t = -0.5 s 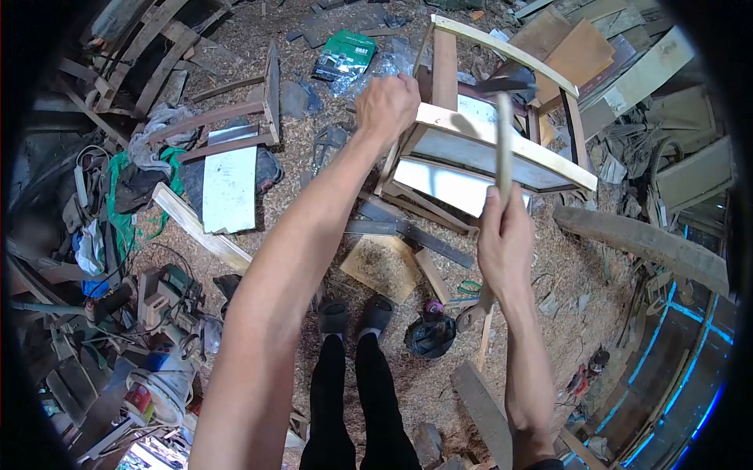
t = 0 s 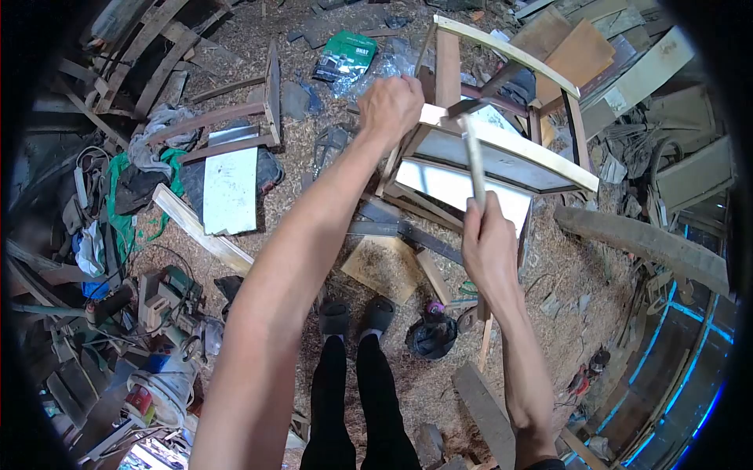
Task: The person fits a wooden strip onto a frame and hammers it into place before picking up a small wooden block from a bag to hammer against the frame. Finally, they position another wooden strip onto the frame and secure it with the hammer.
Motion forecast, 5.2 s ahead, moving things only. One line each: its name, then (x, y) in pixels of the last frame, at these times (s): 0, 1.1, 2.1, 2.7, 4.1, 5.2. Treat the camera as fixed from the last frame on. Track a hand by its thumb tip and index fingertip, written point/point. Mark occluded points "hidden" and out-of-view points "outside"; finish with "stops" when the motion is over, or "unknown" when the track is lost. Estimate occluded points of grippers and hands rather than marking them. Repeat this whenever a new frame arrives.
hammer with wooden handle: (476, 174) (455, 174) (463, 198) (507, 177) (468, 173) (455, 191)
right hand: (473, 202)/(477, 211) (474, 211)/(478, 193) (479, 221)/(486, 203) (497, 210)/(481, 218) (467, 196)/(466, 210) (481, 204)/(484, 191)

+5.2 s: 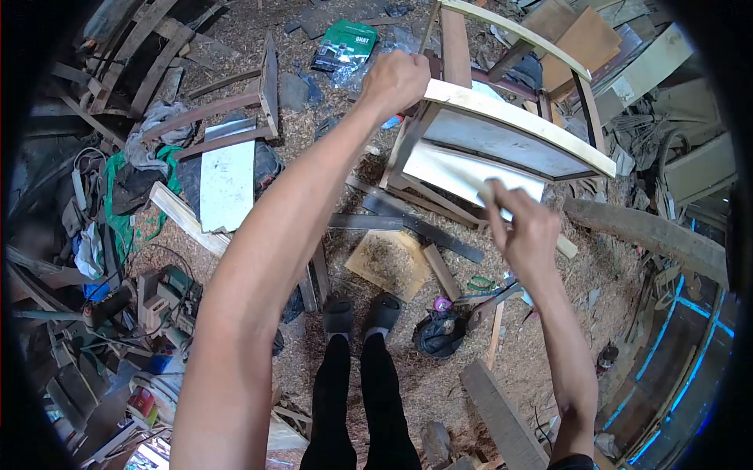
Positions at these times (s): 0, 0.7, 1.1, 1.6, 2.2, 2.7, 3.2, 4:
hammer with wooden handle: (466, 179) (516, 146) (467, 191) (461, 169) (470, 165) (475, 159) (528, 158) (516, 145)
right hand: (496, 194)/(499, 179) (523, 168)/(528, 155) (490, 211)/(492, 194) (478, 199)/(483, 183) (481, 195)/(490, 180) (483, 183)/(492, 169) (528, 182)/(502, 196) (509, 179)/(510, 199)

